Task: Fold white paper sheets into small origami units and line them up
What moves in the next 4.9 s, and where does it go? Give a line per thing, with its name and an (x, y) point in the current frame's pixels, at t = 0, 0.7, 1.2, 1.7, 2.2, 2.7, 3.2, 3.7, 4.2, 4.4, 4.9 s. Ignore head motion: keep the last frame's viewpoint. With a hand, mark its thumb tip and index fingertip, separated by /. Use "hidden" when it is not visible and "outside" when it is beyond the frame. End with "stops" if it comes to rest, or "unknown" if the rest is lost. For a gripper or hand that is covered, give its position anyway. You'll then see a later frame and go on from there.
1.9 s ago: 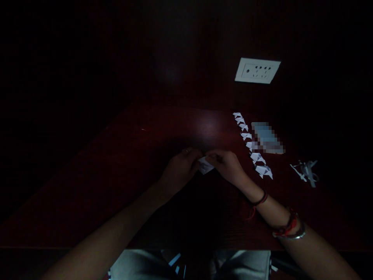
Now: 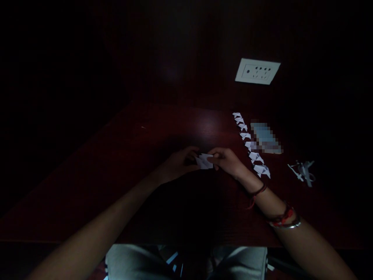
small folded white paper: (205, 161) (209, 167) (209, 169) (209, 169) (209, 170) (209, 170) (206, 171) (206, 175) stops
left hand: (199, 167)/(200, 151) (205, 179)/(211, 173) (199, 180)/(212, 173) (197, 181)/(212, 172) (197, 181)/(213, 171) (196, 182)/(212, 172) (198, 185)/(208, 174) (199, 192)/(209, 177) (195, 189)/(209, 178) stops
right hand: (208, 160)/(207, 159) (214, 169)/(210, 168) (219, 171)/(214, 175) (218, 177)/(217, 180) (218, 179)/(217, 182) (220, 179)/(221, 181) (212, 179)/(211, 174) (217, 181)/(214, 181) (217, 180)/(217, 182) (217, 180)/(216, 181) (218, 183)/(216, 184)

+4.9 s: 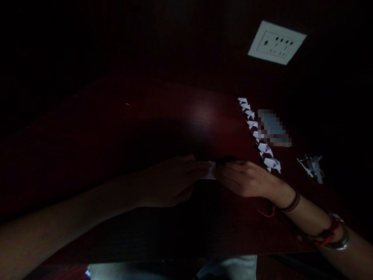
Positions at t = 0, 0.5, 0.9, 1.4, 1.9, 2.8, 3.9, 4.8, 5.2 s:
small folded white paper: (209, 170) (210, 170) (209, 171) (209, 171) (209, 173) (210, 177) (210, 178) (213, 181) (214, 182)
left hand: (194, 184)/(215, 172) (194, 184)/(213, 174) (193, 184)/(215, 173) (195, 185)/(215, 175) (206, 183)/(213, 173) (198, 185)/(213, 177) (195, 192)/(217, 186) (193, 188)/(218, 188) (190, 186)/(216, 188)
right hand: (224, 179)/(220, 179) (223, 176)/(220, 176) (224, 179)/(218, 178) (221, 179)/(216, 179) (222, 178)/(215, 179) (221, 179)/(214, 180) (222, 189)/(211, 184) (225, 180)/(215, 176) (225, 177)/(216, 175)

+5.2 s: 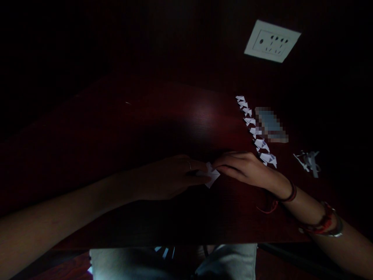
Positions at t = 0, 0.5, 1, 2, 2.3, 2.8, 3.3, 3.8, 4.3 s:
small folded white paper: (211, 175) (211, 175) (211, 174) (207, 164) stops
left hand: (189, 180)/(213, 181) (189, 181)/(214, 181) (190, 181)/(214, 181) (194, 179)/(210, 170) (194, 179)/(209, 173) (192, 177)/(210, 172) (193, 176)/(210, 168) (191, 175)/(212, 168) (194, 173)/(211, 166)
right hand: (222, 170)/(213, 169) (216, 171)/(212, 162) (213, 164)/(211, 158) (223, 174)/(214, 159) (215, 175)/(210, 156) (217, 164)/(215, 152) (218, 162)/(214, 153) (218, 170)/(207, 166) (230, 162)/(225, 146)

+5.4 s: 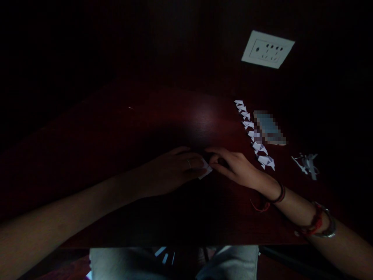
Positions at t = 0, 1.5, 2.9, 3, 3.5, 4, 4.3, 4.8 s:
small folded white paper: (205, 169) (204, 168) (205, 164) (205, 164) (205, 164) (205, 164) (206, 164) (206, 161)
left hand: (193, 176)/(211, 174) (188, 174)/(210, 174) (189, 175)/(207, 170) (190, 175)/(208, 169) (190, 173)/(209, 169) (190, 174)/(209, 169) (189, 175)/(208, 169) (185, 165)/(205, 161)
right hand: (215, 166)/(205, 150) (221, 170)/(209, 166) (215, 166)/(210, 147) (215, 163)/(212, 144) (215, 165)/(205, 154) (215, 172)/(206, 160) (220, 171)/(212, 166) (219, 163)/(209, 154)

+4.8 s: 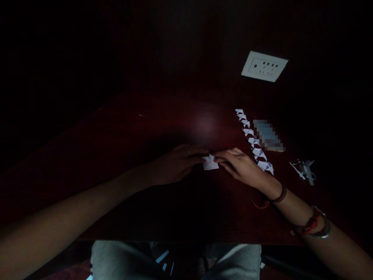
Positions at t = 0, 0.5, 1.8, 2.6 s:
left hand: (192, 166)/(209, 163) (201, 183)/(214, 175) (197, 182)/(214, 176) (197, 183)/(213, 177)
right hand: (222, 165)/(213, 157) (219, 173)/(216, 153) (220, 174)/(211, 155) (218, 168)/(214, 154)

